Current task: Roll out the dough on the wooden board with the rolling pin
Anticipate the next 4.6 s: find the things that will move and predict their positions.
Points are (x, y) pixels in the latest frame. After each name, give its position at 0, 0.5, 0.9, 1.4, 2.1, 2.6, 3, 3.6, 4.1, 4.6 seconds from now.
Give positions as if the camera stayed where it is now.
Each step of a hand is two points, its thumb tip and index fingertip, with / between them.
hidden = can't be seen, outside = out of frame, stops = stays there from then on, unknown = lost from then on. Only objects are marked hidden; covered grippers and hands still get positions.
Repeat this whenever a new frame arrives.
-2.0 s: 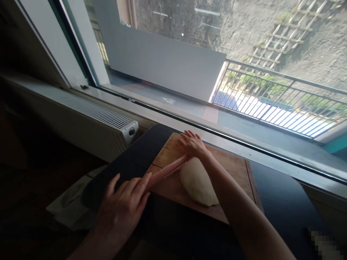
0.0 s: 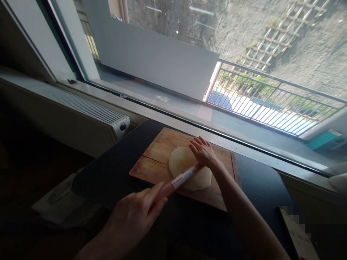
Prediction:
wooden rolling pin with red and white label: (181, 180) (184, 179) (181, 172) (190, 163) (199, 171) (205, 170) (193, 177) (189, 177) (203, 174) (187, 177)
left hand: (162, 201)/(166, 185) (160, 186)/(166, 174) (165, 165)/(166, 159) (179, 146)/(178, 147) (214, 172)/(211, 167) (225, 171)/(222, 161) (201, 179)/(203, 167) (191, 178)/(190, 162) (218, 176)/(220, 165) (182, 210)/(187, 185)
right hand: (192, 147)/(190, 143) (207, 170)/(204, 159) (201, 180)/(203, 164) (202, 175)/(205, 163) (243, 197)/(240, 183) (237, 196)/(237, 182) (238, 197)/(238, 182) (238, 198)/(238, 183) (238, 198)/(237, 184) (186, 149)/(184, 143)

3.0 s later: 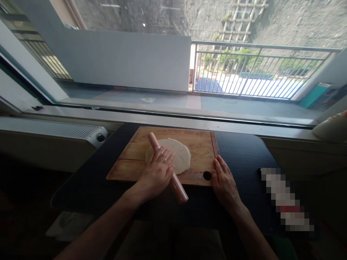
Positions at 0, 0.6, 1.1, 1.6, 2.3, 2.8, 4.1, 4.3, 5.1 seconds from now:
wooden rolling pin with red and white label: (166, 165) (162, 167) (179, 161) (158, 167) (151, 170) (159, 172) (164, 178) (146, 172) (138, 170)
left hand: (173, 166)/(176, 154) (164, 167)/(163, 152) (192, 159)/(195, 147) (154, 198)/(155, 175) (145, 205)/(149, 184) (147, 205)/(153, 185) (150, 219)/(157, 199) (132, 203)/(131, 183) (129, 200)/(127, 184)
right hand: (215, 172)/(214, 159) (215, 172)/(214, 159) (215, 173)/(214, 160) (155, 142)/(154, 137) (141, 150)/(140, 143) (160, 151)/(159, 146) (171, 166)/(167, 154) (136, 153)/(139, 141) (122, 150)/(127, 139)

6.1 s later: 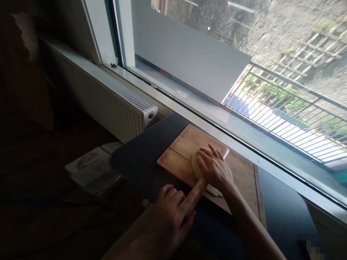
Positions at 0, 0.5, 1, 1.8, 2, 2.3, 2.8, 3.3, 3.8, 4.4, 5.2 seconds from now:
wooden rolling pin with red and white label: (204, 183) (201, 174) (219, 190) (218, 187) (215, 177) (233, 193) (218, 178) (223, 185) (221, 183) (208, 165) (208, 163)
left hand: (192, 211)/(200, 191) (189, 193)/(194, 181) (201, 214)/(213, 195) (203, 215)/(215, 196) (205, 204)/(210, 186) (225, 232)/(235, 208) (215, 206)/(218, 184) (211, 209)/(218, 190) (202, 203)/(211, 184) (193, 180)/(195, 164) (188, 174)/(194, 162)
right hand: (201, 158)/(197, 151) (194, 149)/(195, 140) (229, 179)/(226, 166) (221, 166)/(218, 159) (207, 150)/(209, 143) (242, 180)/(239, 169) (212, 146)/(212, 141) (229, 161)/(225, 155) (229, 164)/(224, 157) (211, 141)/(208, 139) (210, 145)/(209, 140)

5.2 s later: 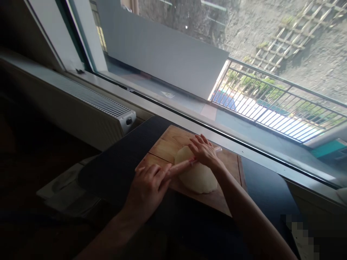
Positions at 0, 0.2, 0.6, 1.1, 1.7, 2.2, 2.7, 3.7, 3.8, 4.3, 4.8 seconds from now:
wooden rolling pin with red and white label: (190, 163) (195, 174) (183, 155) (189, 169) (189, 172) (179, 155) (188, 163) (183, 147) (185, 149) (184, 160) (180, 170)
left hand: (168, 179)/(173, 165) (173, 189)/(182, 175) (164, 168)/(166, 156) (171, 182)/(175, 169) (169, 187)/(176, 173) (162, 166)/(162, 156) (171, 170)/(173, 159) (174, 148)/(173, 145) (174, 153)/(175, 147) (171, 170)/(174, 159) (153, 187)/(163, 172)
right hand: (191, 145)/(191, 140) (204, 165)/(200, 155) (185, 130)/(188, 127) (198, 153)/(195, 148) (201, 162)/(198, 154) (180, 131)/(182, 130) (200, 152)/(201, 145) (186, 128)/(188, 126) (188, 132)/(190, 129) (191, 144)/(193, 138) (198, 171)/(195, 158)

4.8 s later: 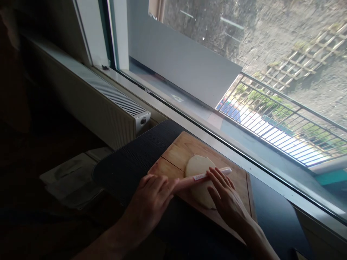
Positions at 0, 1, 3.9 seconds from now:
wooden rolling pin with red and white label: (194, 180) (166, 186) (172, 225)
left hand: (167, 194)/(179, 180) (133, 218)/(136, 195) unknown
right hand: (211, 184)/(208, 169) (188, 151)/(187, 145) (206, 209)/(205, 184)

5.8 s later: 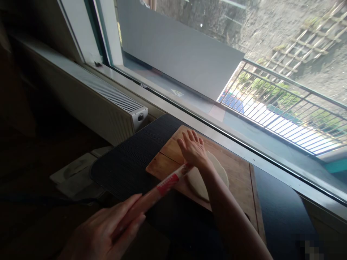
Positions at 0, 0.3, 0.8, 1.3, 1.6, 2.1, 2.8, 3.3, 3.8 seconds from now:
wooden rolling pin with red and white label: (164, 187) (171, 195) (166, 185) (184, 206) (171, 185) (188, 203) (189, 201) (169, 175) (192, 194)
right hand: (183, 146)/(186, 137) (188, 154)/(188, 146) (182, 139)/(186, 133) (217, 190)/(221, 171) (187, 145)/(190, 139) (216, 184)/(219, 167) (211, 175)/(213, 159) (179, 133)/(185, 129) (214, 163)/(217, 153)

